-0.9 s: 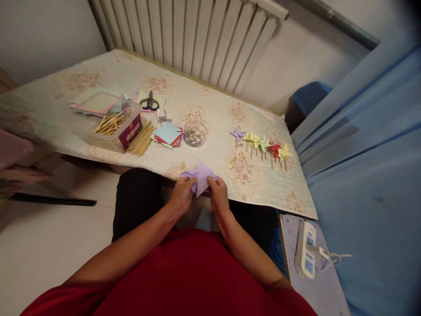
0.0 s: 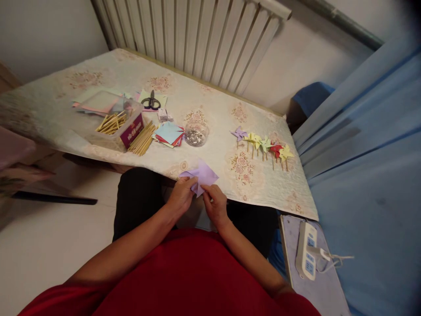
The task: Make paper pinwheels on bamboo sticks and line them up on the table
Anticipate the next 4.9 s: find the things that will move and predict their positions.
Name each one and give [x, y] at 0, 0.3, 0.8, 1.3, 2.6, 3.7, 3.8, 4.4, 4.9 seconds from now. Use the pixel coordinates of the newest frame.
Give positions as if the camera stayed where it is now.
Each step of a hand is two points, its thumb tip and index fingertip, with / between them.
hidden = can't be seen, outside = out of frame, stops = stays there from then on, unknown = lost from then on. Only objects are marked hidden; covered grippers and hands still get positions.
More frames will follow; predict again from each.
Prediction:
purple paper pinwheel: [201, 177] [201, 177] [202, 177] [202, 177] [204, 183] [205, 187] [206, 184] [204, 181] [202, 182]
left hand: [200, 178]/[196, 182] [201, 178]/[198, 183] [202, 179]/[199, 184] [201, 179]/[198, 185] [202, 185]/[199, 188] [202, 183]/[201, 186] [200, 181]/[201, 183] stops
right hand: [206, 192]/[200, 187] [205, 185]/[203, 186] [205, 182]/[206, 186] [204, 183]/[205, 187] [217, 178]/[217, 180] [205, 187]/[207, 188] [206, 184]/[208, 184] stops

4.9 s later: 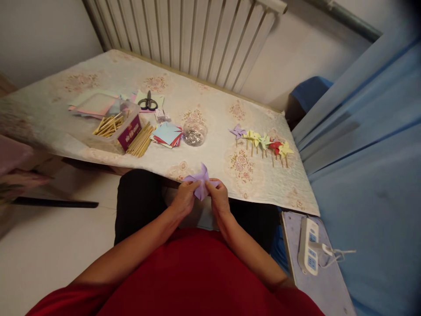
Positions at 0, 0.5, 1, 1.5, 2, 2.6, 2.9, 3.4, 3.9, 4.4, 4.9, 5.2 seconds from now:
purple paper pinwheel: [202, 182] [201, 181] [200, 182] [200, 180] [199, 180] [199, 180] [199, 180] [200, 180] [202, 176] [205, 161] [205, 157] [203, 156]
left hand: [204, 181]/[203, 182] [200, 180]/[198, 181] [202, 182]/[200, 185] [202, 182]/[199, 189] [201, 182]/[199, 189] [201, 183]/[199, 188] [200, 182]/[197, 188] [200, 180]/[199, 183] [203, 178]/[201, 180] [206, 161]/[205, 161] [202, 159]/[204, 158] [201, 158]/[203, 157]
right hand: [207, 181]/[207, 182] [210, 199]/[203, 193] [207, 190]/[205, 190] [205, 185]/[205, 189] [205, 184]/[206, 188] [204, 184]/[205, 188] [204, 183]/[204, 188] [213, 177]/[217, 175] [203, 177]/[203, 179] [206, 162]/[205, 164] [202, 129]/[203, 130] [192, 133]/[191, 135]

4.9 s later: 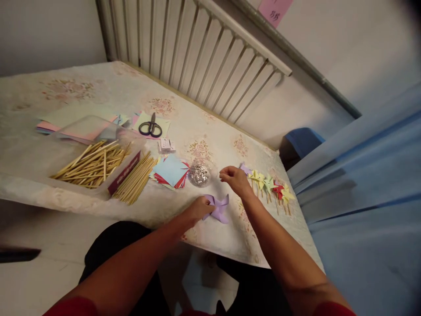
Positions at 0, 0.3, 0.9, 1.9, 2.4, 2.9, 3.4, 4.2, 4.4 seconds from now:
purple paper pinwheel: [218, 208] [216, 207] [215, 207] [216, 198] stops
left hand: [214, 210]/[216, 209] [213, 209]/[217, 207] [213, 208]/[217, 207] [217, 200]/[215, 197] stops
right hand: [220, 175]/[220, 175] [202, 171]/[199, 173] [204, 169]/[201, 170] [233, 218]/[229, 221] [233, 218]/[230, 219] stops

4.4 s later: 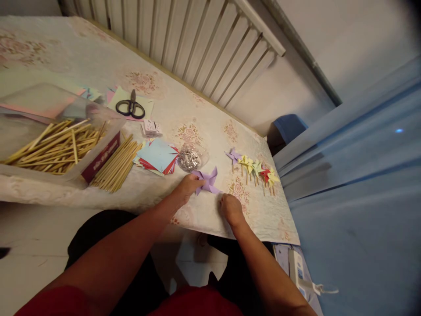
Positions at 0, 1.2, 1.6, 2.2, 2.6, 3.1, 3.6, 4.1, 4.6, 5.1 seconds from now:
left hand: [208, 183]/[207, 181] [209, 182]/[205, 183] [209, 182]/[204, 183] [208, 182]/[204, 183] [205, 183]/[201, 184] [204, 182]/[199, 184] stops
right hand: [223, 200]/[223, 201] [213, 184]/[211, 188] [211, 183]/[208, 186] [211, 184]/[208, 187] [209, 183]/[207, 187] [208, 182]/[205, 186] stops

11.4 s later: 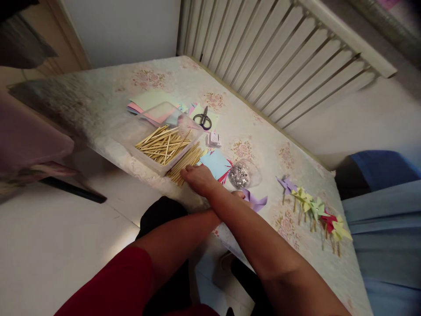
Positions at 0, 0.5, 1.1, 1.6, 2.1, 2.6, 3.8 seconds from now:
bamboo stick: [184, 174] [181, 181] [273, 234] [273, 235] [274, 248] [274, 250] [274, 253]
right hand: [188, 176]/[185, 176] [181, 183]/[180, 185] [270, 234]/[261, 221] [273, 220]/[267, 211] [272, 220]/[268, 220] [275, 218]/[270, 222] [276, 219]/[273, 223]

